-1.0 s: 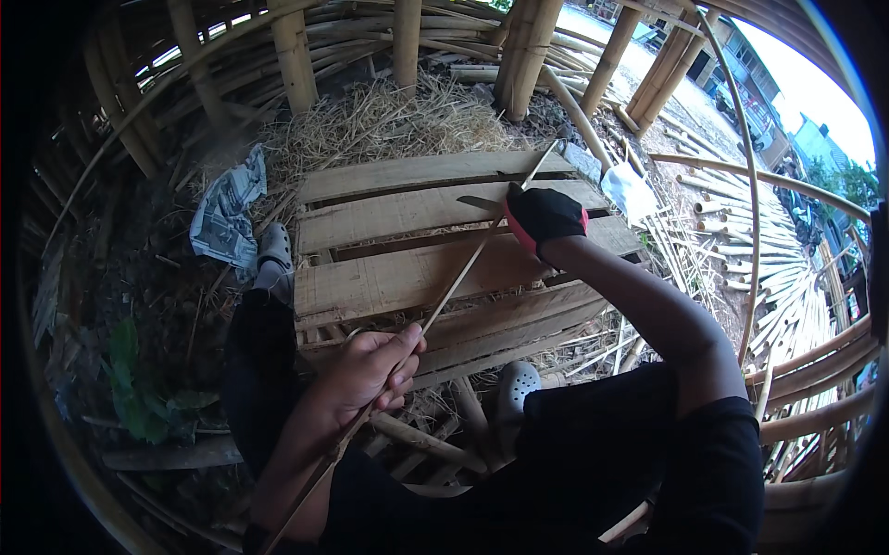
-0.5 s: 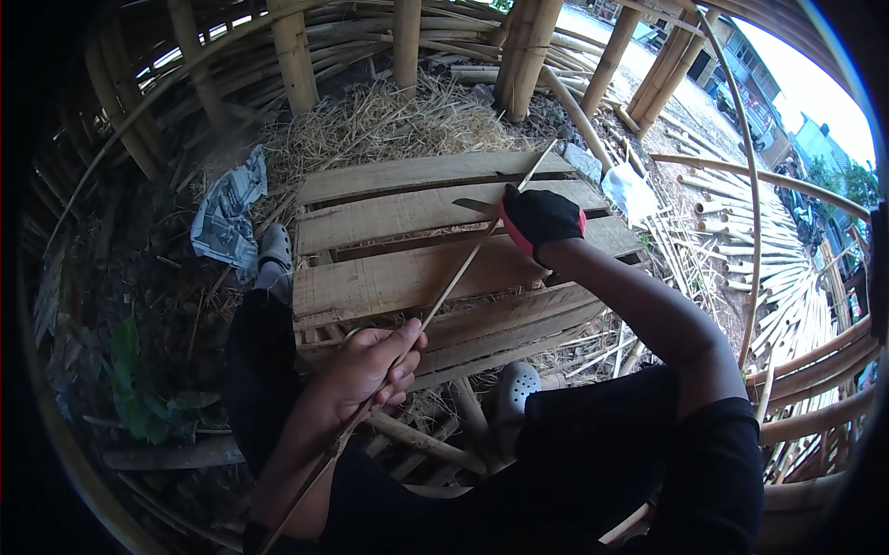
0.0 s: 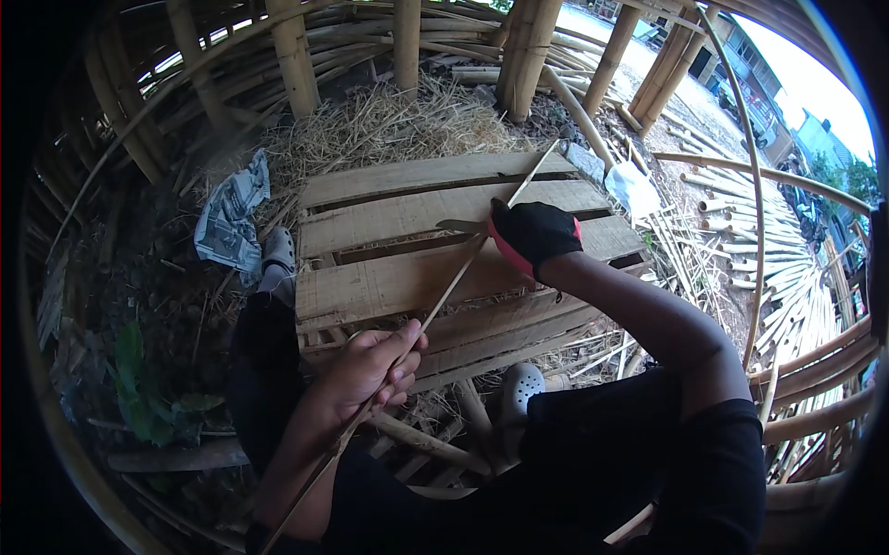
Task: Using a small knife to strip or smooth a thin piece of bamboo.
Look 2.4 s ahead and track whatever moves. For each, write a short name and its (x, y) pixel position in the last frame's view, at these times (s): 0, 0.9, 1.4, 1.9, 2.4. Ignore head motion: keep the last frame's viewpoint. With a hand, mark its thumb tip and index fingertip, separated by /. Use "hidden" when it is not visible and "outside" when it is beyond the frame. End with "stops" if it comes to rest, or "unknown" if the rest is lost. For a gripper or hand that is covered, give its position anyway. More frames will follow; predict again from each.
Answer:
small knife: (481, 229) (449, 251) (506, 201) (530, 198) (506, 221)
left hand: (414, 319)/(421, 348) (405, 313)/(427, 346) (411, 319)/(424, 356) (408, 332)/(438, 361) (415, 339)/(432, 359)
right hand: (492, 199)/(514, 235) (447, 224)/(473, 242) (506, 172)/(525, 207) (543, 198)/(540, 202) (517, 225)/(528, 240)

